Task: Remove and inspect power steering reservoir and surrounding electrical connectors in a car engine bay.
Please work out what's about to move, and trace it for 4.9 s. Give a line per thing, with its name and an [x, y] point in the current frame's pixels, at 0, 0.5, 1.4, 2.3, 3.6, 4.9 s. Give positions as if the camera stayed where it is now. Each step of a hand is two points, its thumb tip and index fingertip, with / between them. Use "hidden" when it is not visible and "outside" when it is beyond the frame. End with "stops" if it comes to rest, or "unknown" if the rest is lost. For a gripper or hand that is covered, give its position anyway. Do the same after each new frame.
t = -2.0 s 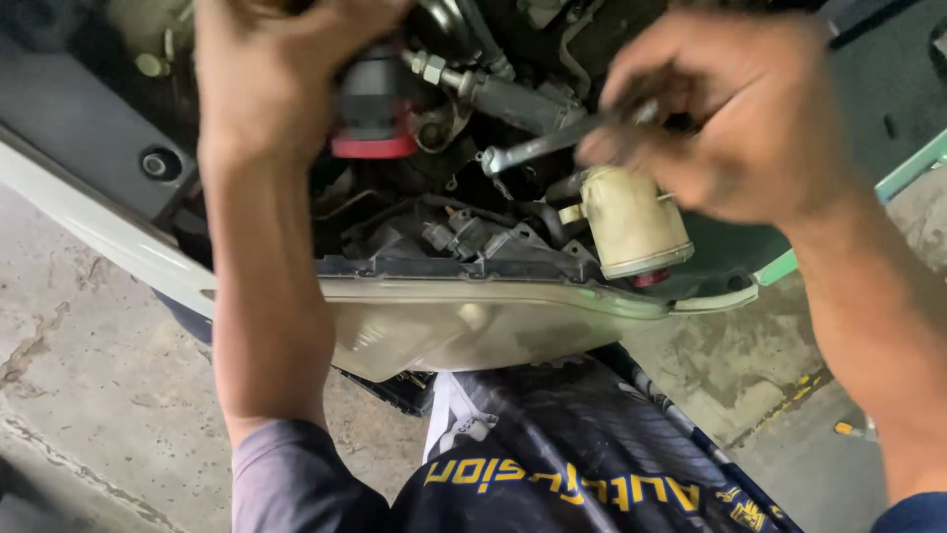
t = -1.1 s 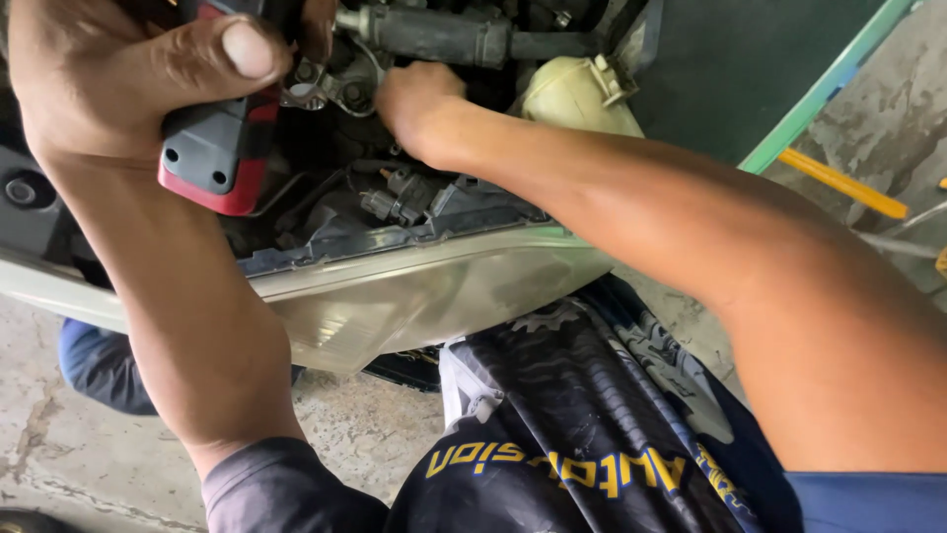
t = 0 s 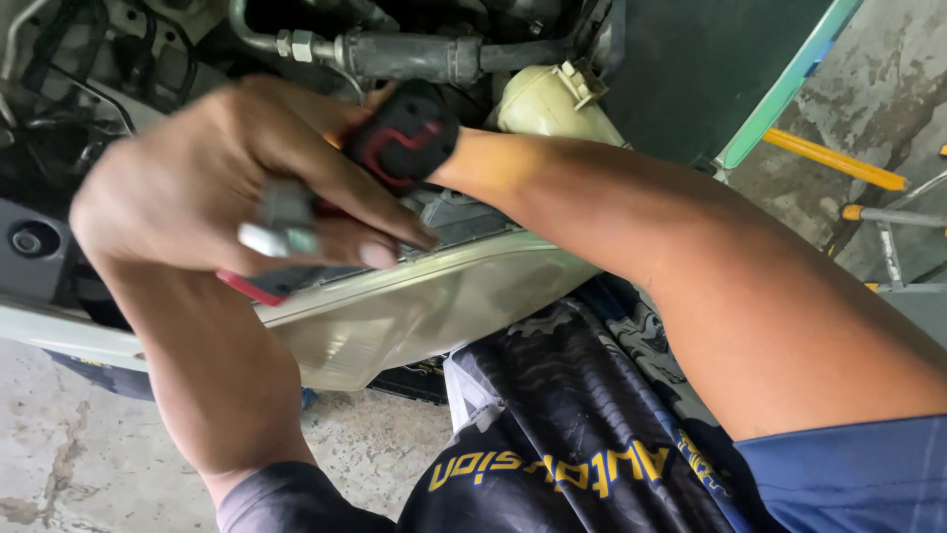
black and red work light: [363, 170] [357, 122] [345, 188] [387, 230] [309, 113] [307, 121]
silver combination wrench: [281, 225] [366, 124] [279, 183] [306, 212] [266, 76] [270, 86]
left hand: [374, 272]/[408, 237] [396, 173]/[406, 92] [332, 231]/[316, 177] [366, 270]/[363, 211] [296, 104]/[281, 97] [301, 120]/[281, 110]
right hand: [383, 160]/[381, 148] [387, 162]/[393, 148] [404, 157]/[402, 142] [410, 166]/[403, 142] [385, 125]/[378, 109] [377, 112]/[375, 99]

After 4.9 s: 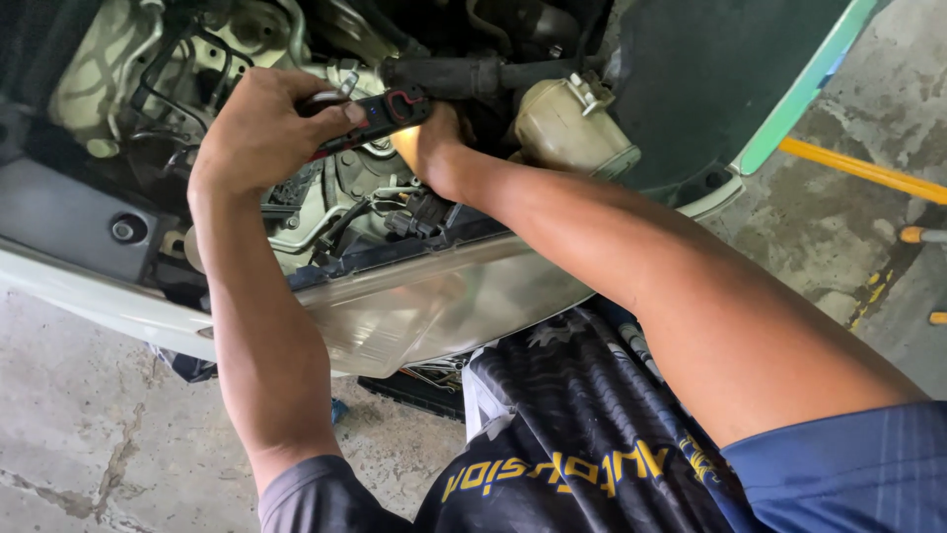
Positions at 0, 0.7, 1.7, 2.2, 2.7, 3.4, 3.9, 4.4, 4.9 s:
black and red work light: [363, 120] [362, 128] [191, 129] [164, 152] [184, 147] [200, 144] [249, 149] [301, 154] [406, 216]
silver combination wrench: [334, 89] [334, 97] hidden hidden hidden hidden hidden [229, 146] [348, 183]
left hand: [358, 117]/[341, 111] [357, 129]/[340, 115] [238, 178]/[205, 109] [210, 170]/[154, 131] [236, 149]/[193, 147] [240, 160]/[197, 145] unknown
right hand: [418, 125]/[416, 115] [397, 144]/[398, 140] [235, 91]/[238, 84] [336, 275]/[318, 263] [320, 277]/[310, 275] [335, 277]/[314, 286] [284, 193]/[278, 154] unknown

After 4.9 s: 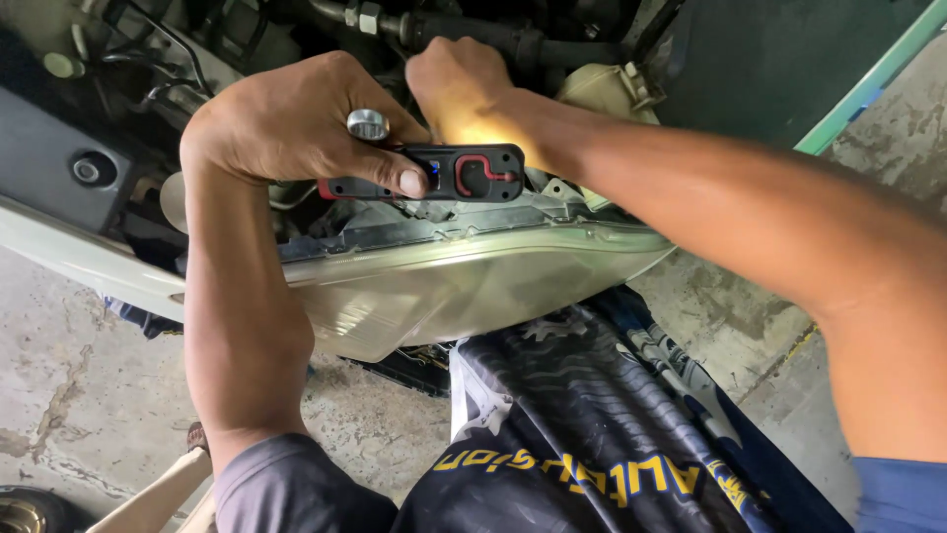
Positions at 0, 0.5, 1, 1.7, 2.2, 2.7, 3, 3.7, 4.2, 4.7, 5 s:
black and red work light: [429, 172] [451, 175] [442, 182] [436, 189] [438, 182] [443, 184] [444, 183] [444, 188] [441, 204] [413, 156] [418, 136]
silver combination wrench: [367, 126] [409, 125] [395, 133] [391, 130] [391, 127] [395, 129] [392, 129] [393, 137] [403, 158] [369, 111] [364, 84]
left hand: [414, 200]/[430, 143] [429, 200]/[434, 147] [419, 208]/[414, 165] [427, 203]/[424, 160] [430, 199]/[425, 157] [433, 203]/[430, 159] [433, 201]/[428, 154] [431, 208]/[429, 162] [431, 221]/[419, 179] [415, 169]/[399, 141] [410, 147]/[386, 94]
right hand: [440, 122]/[439, 98] [417, 124]/[428, 112] [410, 140]/[422, 121] [404, 112]/[407, 108] [408, 115]/[411, 113] [400, 114]/[406, 114] [420, 112]/[416, 100] [397, 109]/[391, 98] [415, 107]/[410, 94] [447, 60]/[438, 29] [378, 27]/outside

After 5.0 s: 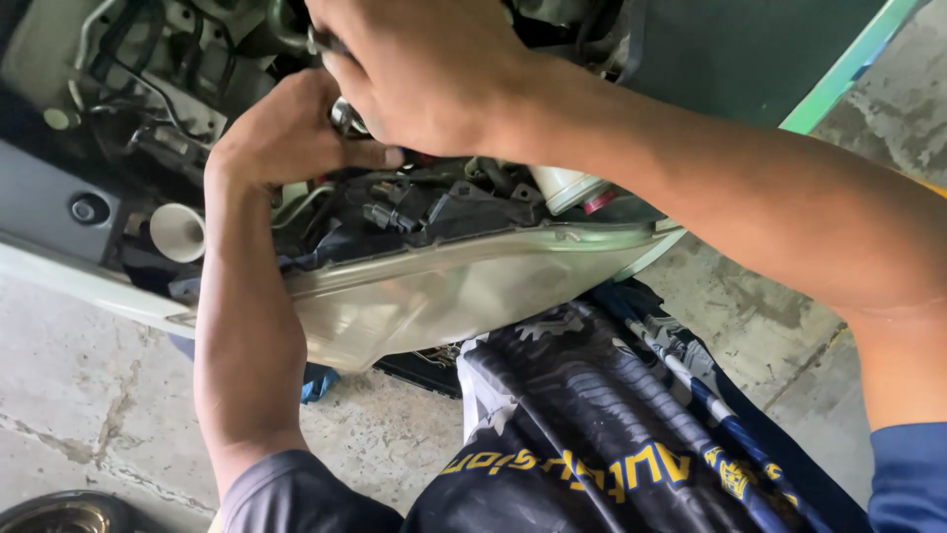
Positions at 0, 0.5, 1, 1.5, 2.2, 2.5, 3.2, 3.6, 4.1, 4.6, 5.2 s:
black and red work light: [400, 157] [412, 259] [440, 483] outside outside outside [437, 447] [378, 476] [351, 523] [343, 524] [336, 530]
silver combination wrench: [345, 114] [268, 115] [343, 506] outside outside outside [434, 462] [375, 489] [344, 532] outside outside
small silver ratchet wrench: [320, 41] [206, 67] hidden hidden hidden hidden hidden hidden hidden hidden hidden
silver ring wrench: hidden hidden hidden outside outside outside [447, 497] [410, 465] hidden hidden hidden
silver double-ended box wrench: hidden hidden hidden hidden hidden [377, 375] [377, 375] [377, 375] [377, 375] [354, 332] [351, 370]
left hand: [391, 168]/[368, 121] [369, 137]/[315, 46] outside/[399, 462] outside outside outside [427, 450]/[439, 439] [373, 481]/[383, 471] [350, 528]/[358, 513] [341, 528]/[351, 517] outside/[346, 522]
right hand: [336, 62]/[341, 32] [216, 120]/[219, 86] [457, 325]/[487, 328] outside [617, 513]/[605, 498] [562, 436]/[551, 419] [473, 342]/[474, 330] [422, 301]/[416, 299] [366, 270]/[354, 267] [351, 263]/[335, 258] [374, 290]/[368, 291]

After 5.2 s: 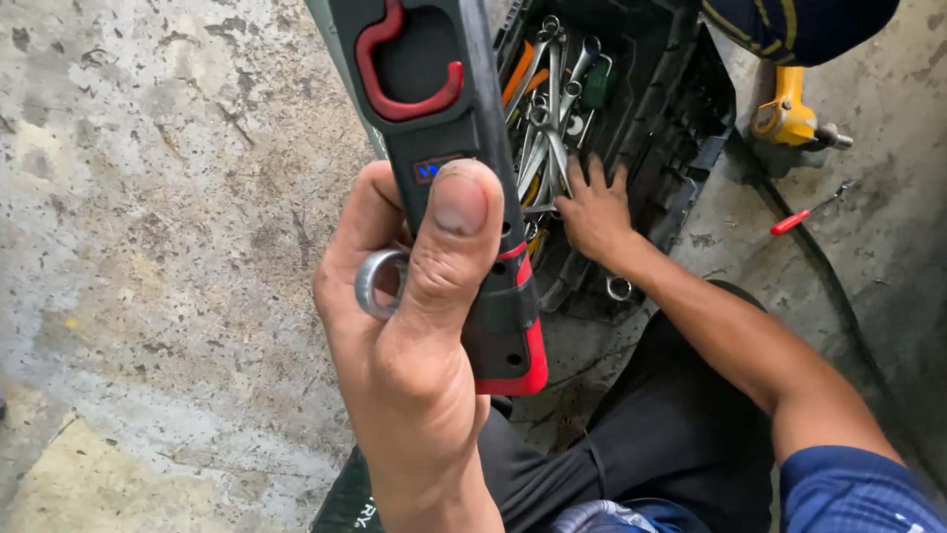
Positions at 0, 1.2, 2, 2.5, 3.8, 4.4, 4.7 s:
black and red work light: [448, 170] [228, 318] [366, 244] [424, 218] [554, 200] [516, 362] [711, 361]
silver combination wrench: [363, 126] [154, 413] [308, 267] [376, 203] [512, 141] [508, 314] [434, 396]
long offset box wrench: hidden [630, 241] [691, 313] [677, 316] [639, 332] [529, 380] [618, 382]
silver ring wrench: hidden [405, 423] [537, 399] [523, 365] hidden hidden hidden
silver double-ended box wrench: [571, 192] [551, 284] stops
left hand: [464, 185]/[465, 227] [153, 340]/[259, 309] [292, 240]/[398, 270] [388, 197]/[432, 213] [562, 206]/[543, 211] [529, 378]/[524, 358] [457, 415]/[456, 380]
right hand: [569, 216]/[562, 202] [801, 262]/[755, 295] [940, 384]/[842, 402] [868, 388]/[782, 377] [650, 327]/[631, 295] [548, 419]/[531, 398] [602, 398]/[591, 370]

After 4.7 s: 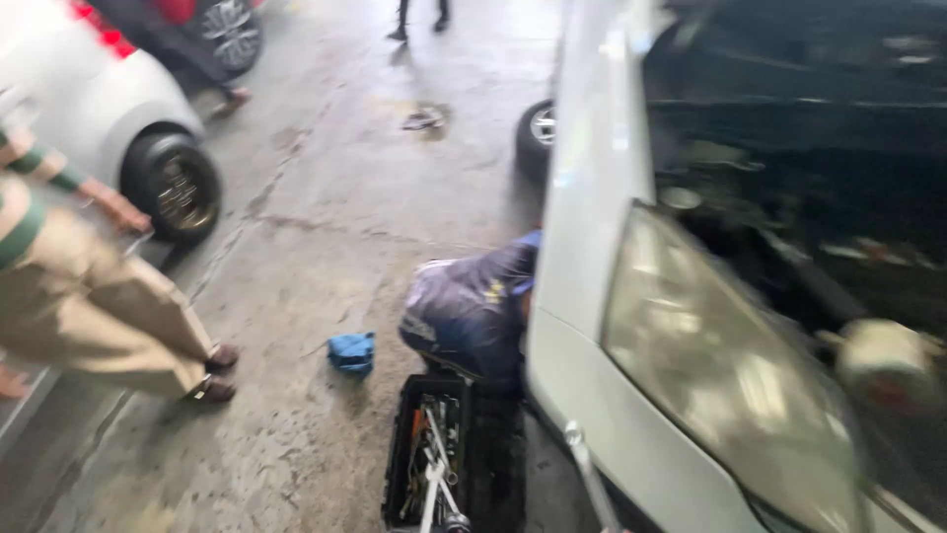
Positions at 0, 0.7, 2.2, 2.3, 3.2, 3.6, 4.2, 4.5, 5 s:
black and red work light: [542, 423] [809, 254] [781, 241] [782, 246] [835, 317] [829, 356] [821, 317] [823, 331] [824, 340]
silver combination wrench: [431, 500] hidden [828, 241] [831, 240] [844, 271] [847, 338] [848, 292] [861, 322] [858, 327]
long offset box wrench: [593, 486] [943, 449] hidden hidden hidden hidden hidden hidden hidden
left hand: [446, 511]/[445, 490] [828, 263]/[822, 249] [802, 243]/[784, 245] [807, 252]/[786, 247] [815, 318]/[835, 296] [806, 353]/[829, 331] [810, 312]/[812, 294] [815, 322]/[826, 323] [816, 329]/[822, 322]
right hand: [581, 501]/[571, 481] outside [692, 346]/[701, 346] [689, 346]/[694, 342] [714, 332]/[707, 329] [729, 328]/[723, 329] [746, 349]/[739, 346] [742, 355]/[738, 356] [740, 352]/[735, 354]

